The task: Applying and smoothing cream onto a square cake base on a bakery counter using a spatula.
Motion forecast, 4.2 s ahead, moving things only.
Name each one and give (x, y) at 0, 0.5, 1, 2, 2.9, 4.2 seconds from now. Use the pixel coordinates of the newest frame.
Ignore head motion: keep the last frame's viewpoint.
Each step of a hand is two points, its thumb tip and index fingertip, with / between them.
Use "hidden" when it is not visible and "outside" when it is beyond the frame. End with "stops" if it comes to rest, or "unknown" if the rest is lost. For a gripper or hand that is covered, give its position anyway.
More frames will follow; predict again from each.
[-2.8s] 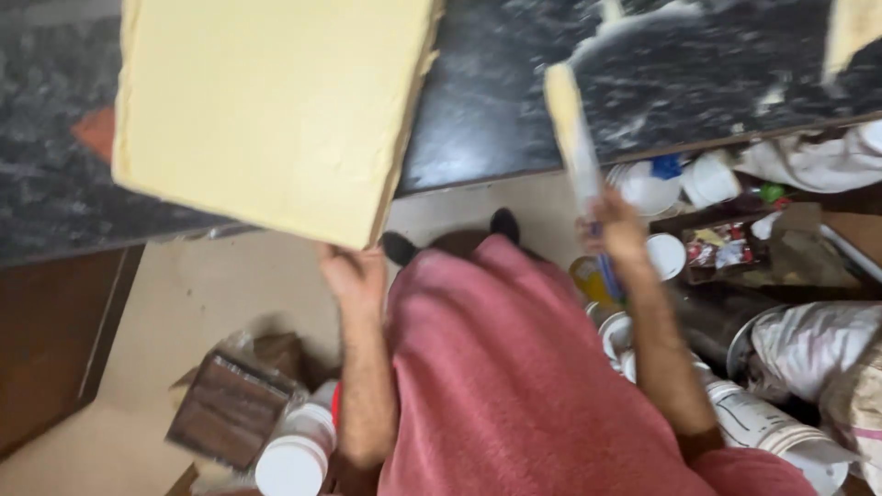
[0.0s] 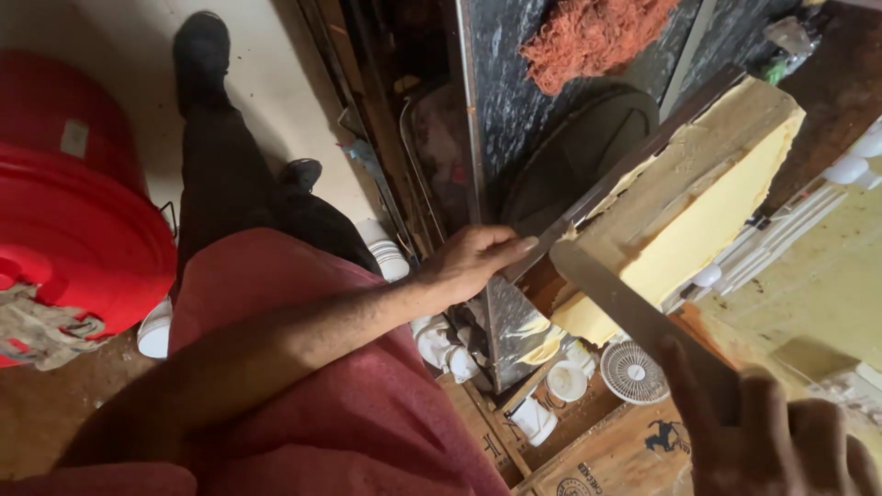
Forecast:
square cream-frosted cake on board: (675, 207) (702, 193) (691, 233) (623, 52) (581, 103) (605, 159)
blue-handled metal spatula: hidden hidden hidden (514, 305) (532, 331) (482, 312)
left hand: (528, 244)/(523, 263) (533, 236)/(533, 257) (467, 252)/(484, 246) (374, 259)/(392, 240) (369, 279)/(381, 263) (423, 309)/(433, 299)

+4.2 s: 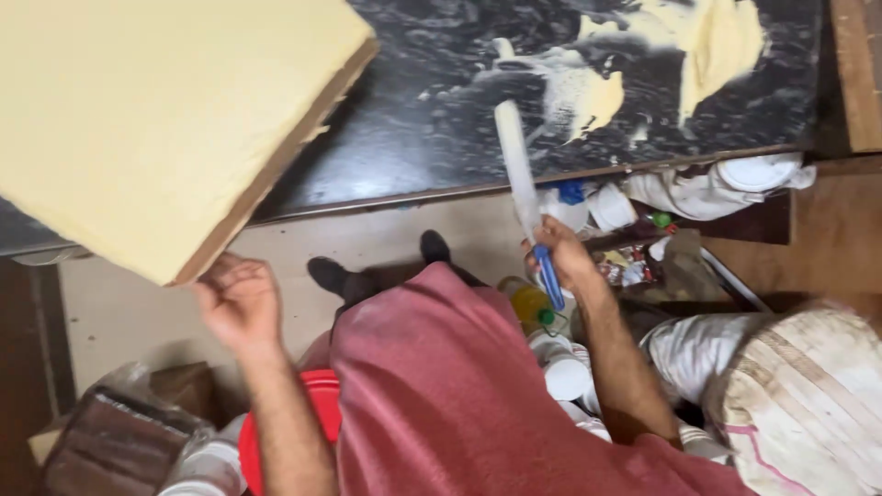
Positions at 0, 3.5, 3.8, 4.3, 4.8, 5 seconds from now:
square cream-frosted cake on board: (152, 103) hidden (189, 171) (186, 117) (231, 170) (227, 176)
blue-handled metal spatula: (524, 193) (596, 185) (712, 171) (524, 187) (559, 144) (447, 242)
right hand: (541, 226)/(537, 216) (647, 238)/(643, 210) (684, 237)/(695, 203) (549, 243)/(563, 212) (571, 197)/(579, 176) (505, 278)/(495, 246)

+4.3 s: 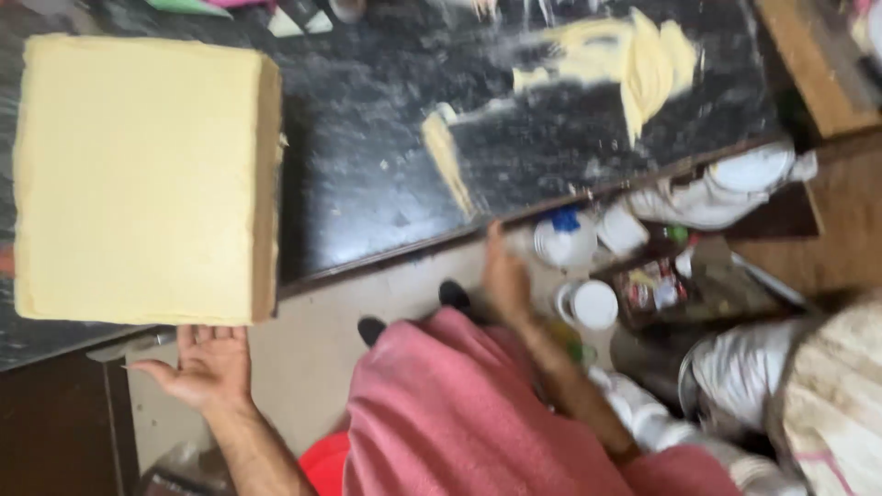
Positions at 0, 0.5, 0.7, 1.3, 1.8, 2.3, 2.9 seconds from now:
square cream-frosted cake on board: (145, 182) (179, 216) (176, 221) (194, 218) (193, 188) (159, 224) (101, 219)
blue-handled metal spatula: (466, 200) (485, 155) (397, 259) (537, 169) (475, 218) (411, 178) (437, 162)
left hand: (134, 364)/(190, 299) (163, 370)/(216, 304) (174, 372)/(223, 305) (137, 382)/(194, 313) (130, 383)/(183, 340) (133, 373)/(204, 316) (161, 366)/(223, 324)
right hand: (502, 249)/(505, 216) (507, 201)/(512, 180) (457, 286)/(443, 257) (549, 234)/(544, 208) (490, 264)/(488, 263) (436, 254)/(437, 215) (444, 240)/(449, 233)

